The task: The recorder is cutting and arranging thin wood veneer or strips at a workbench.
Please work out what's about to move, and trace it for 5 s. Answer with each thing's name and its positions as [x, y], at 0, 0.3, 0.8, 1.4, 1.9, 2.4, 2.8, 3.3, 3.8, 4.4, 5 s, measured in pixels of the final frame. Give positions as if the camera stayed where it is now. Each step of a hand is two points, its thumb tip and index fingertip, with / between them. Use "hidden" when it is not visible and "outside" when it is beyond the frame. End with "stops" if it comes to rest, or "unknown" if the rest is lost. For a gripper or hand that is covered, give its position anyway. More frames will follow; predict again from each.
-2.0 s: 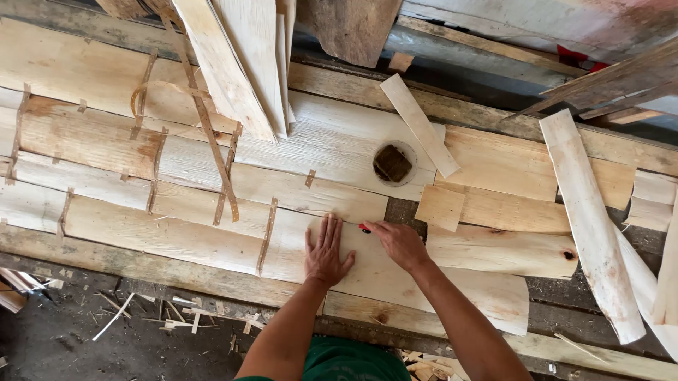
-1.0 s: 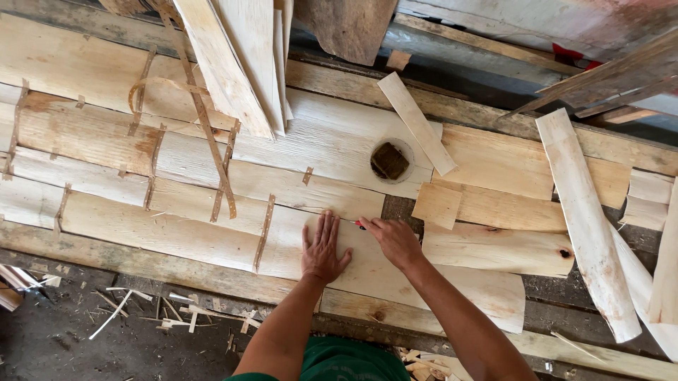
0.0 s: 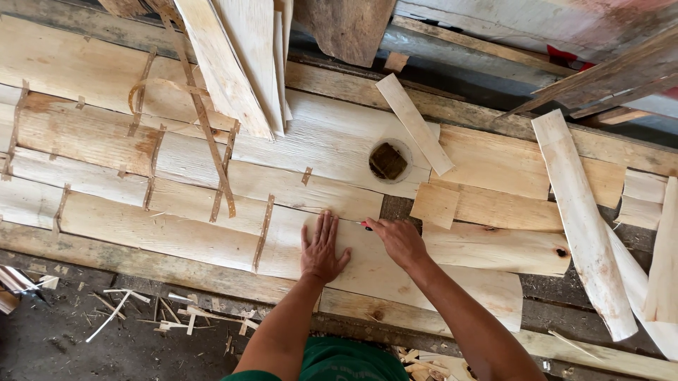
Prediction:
red utility knife: [367, 224] [368, 225] [372, 226] [376, 227] [379, 227] [385, 228] [397, 231] [359, 223] [402, 211] [381, 225] [334, 201]
right hand: [387, 231]/[369, 217] [390, 231]/[369, 219] [391, 231]/[375, 219] [397, 233]/[378, 218] [399, 232]/[382, 219] [405, 234]/[389, 220] [417, 236]/[401, 223] [357, 225]/[359, 221] [394, 214]/[397, 210] [383, 231]/[383, 216] [340, 211]/[342, 189]

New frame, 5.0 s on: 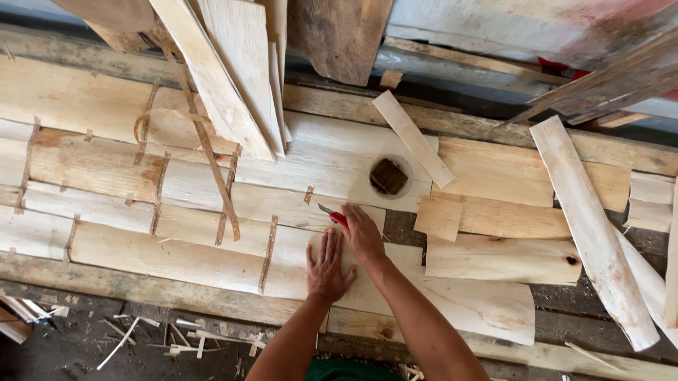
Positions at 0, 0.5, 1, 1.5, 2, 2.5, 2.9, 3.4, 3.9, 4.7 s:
red utility knife: [337, 217] [331, 215] [332, 211] [377, 199] [351, 213] [342, 215] [343, 206] [336, 206] stops
left hand: [355, 267]/[337, 233] [357, 270]/[338, 236] [357, 269]/[340, 236] [360, 264]/[343, 233] [361, 263]/[344, 231] [356, 256]/[338, 228] stops
right hand: [343, 227]/[344, 205] [338, 227]/[345, 201] [340, 223]/[343, 201] [377, 206]/[377, 189] [362, 224]/[356, 205] [353, 228]/[347, 207] [354, 216]/[345, 194] [352, 215]/[339, 197] [341, 215]/[334, 189] [343, 215]/[332, 195]

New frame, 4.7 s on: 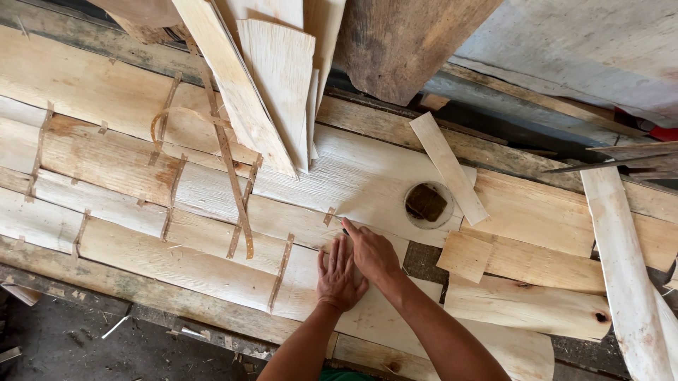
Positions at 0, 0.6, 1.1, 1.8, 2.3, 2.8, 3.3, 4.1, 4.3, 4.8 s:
red utility knife: [345, 230] [345, 226] [347, 225] [362, 228] [358, 226] [359, 228] [362, 229] [364, 229] [364, 230] [385, 234]
right hand: [358, 241]/[348, 217] [364, 241]/[346, 217] [370, 238]/[348, 217] [382, 242]/[363, 221] [377, 238]/[359, 217] [377, 239]/[360, 219] [378, 239]/[361, 218] [385, 240]/[363, 219] [387, 240]/[363, 220] [408, 241]/[385, 224]

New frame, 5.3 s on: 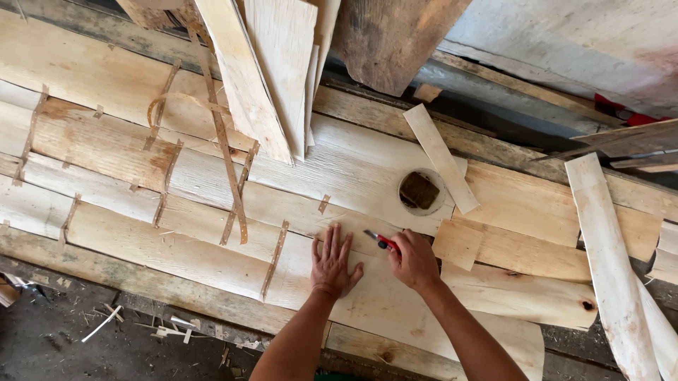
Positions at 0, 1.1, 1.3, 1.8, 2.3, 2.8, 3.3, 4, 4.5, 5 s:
red utility knife: [385, 242] [394, 265] [394, 265] [394, 265] [394, 265] [394, 265] [394, 265] [394, 265] [390, 273] [387, 274]
thin veneer sliver: hidden [348, 212] [347, 212] [344, 212] [341, 209] [339, 210] [339, 210] [334, 210] [355, 216] [354, 219]
left hand: [361, 264]/[348, 231] [363, 268]/[351, 235] [363, 268]/[352, 235] [362, 268]/[350, 235] [362, 268]/[350, 235] [335, 243]/[332, 223] [335, 236]/[325, 206] [339, 233]/[324, 205] [335, 225]/[326, 203] [337, 215]/[335, 209]
right hand: [392, 250]/[394, 243] [353, 222]/[363, 215] [360, 217]/[363, 215] [356, 215]/[359, 216] [353, 212]/[357, 208] [341, 211]/[345, 210] [338, 212]/[342, 211] [335, 213]/[337, 214] [384, 247]/[381, 230] [396, 271]/[394, 260]

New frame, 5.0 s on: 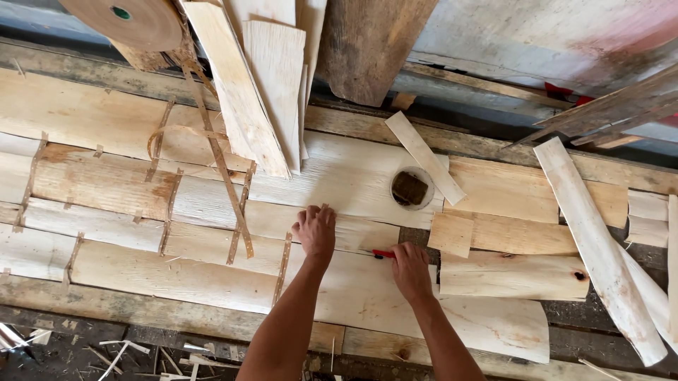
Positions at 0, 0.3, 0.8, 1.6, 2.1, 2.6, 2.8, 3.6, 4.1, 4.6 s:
red utility knife: [387, 254] [372, 237] [342, 229] [340, 229] [344, 229] [368, 233] [385, 238] [410, 238] [402, 232] [406, 225]
thin veneer sliver: [350, 217] [342, 216] [326, 212] [322, 210] [324, 211] [335, 212] [338, 213] hidden hidden hidden
left hand: [333, 214]/[331, 209] [326, 211]/[325, 213] [322, 212]/[321, 212] [325, 208]/[323, 210] [320, 209]/[321, 210] [328, 222]/[326, 217] [330, 220]/[325, 220] [364, 241]/[359, 218] stops
right hand: [394, 259]/[391, 249] [374, 248]/[379, 240] [345, 236]/[348, 227] [348, 248]/[343, 225] [350, 249]/[345, 225] [371, 242]/[371, 228] [387, 245]/[386, 233] [406, 246]/[405, 231] [398, 247]/[394, 229] [395, 238]/[398, 223]

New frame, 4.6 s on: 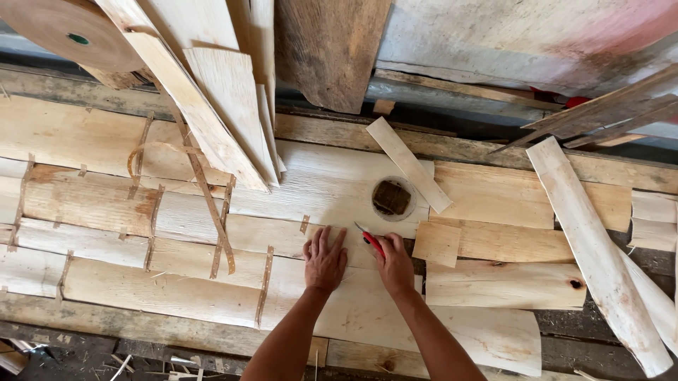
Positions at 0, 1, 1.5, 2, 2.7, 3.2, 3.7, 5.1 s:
red utility knife: [372, 241] [378, 245] [375, 251] [372, 264] [384, 288] [399, 324] [472, 281] [438, 269]
small square tan veneer piece: [436, 243] [436, 243] [436, 243] [436, 243] [436, 243] [436, 243] [436, 243] [404, 256]
left hand: [345, 250]/[342, 229] [343, 248]/[340, 228] [334, 253]/[338, 244] [344, 264]/[339, 265] [347, 282]/[350, 274] [356, 323]/[352, 324] [393, 276]/[387, 267] [383, 265]/[383, 262]
right hand: [373, 250]/[376, 235] [367, 259]/[380, 241] [377, 257]/[380, 250] [369, 271]/[375, 264] [376, 295]/[384, 288] [386, 330]/[388, 331] [458, 282]/[466, 281] [424, 291]/[449, 278]

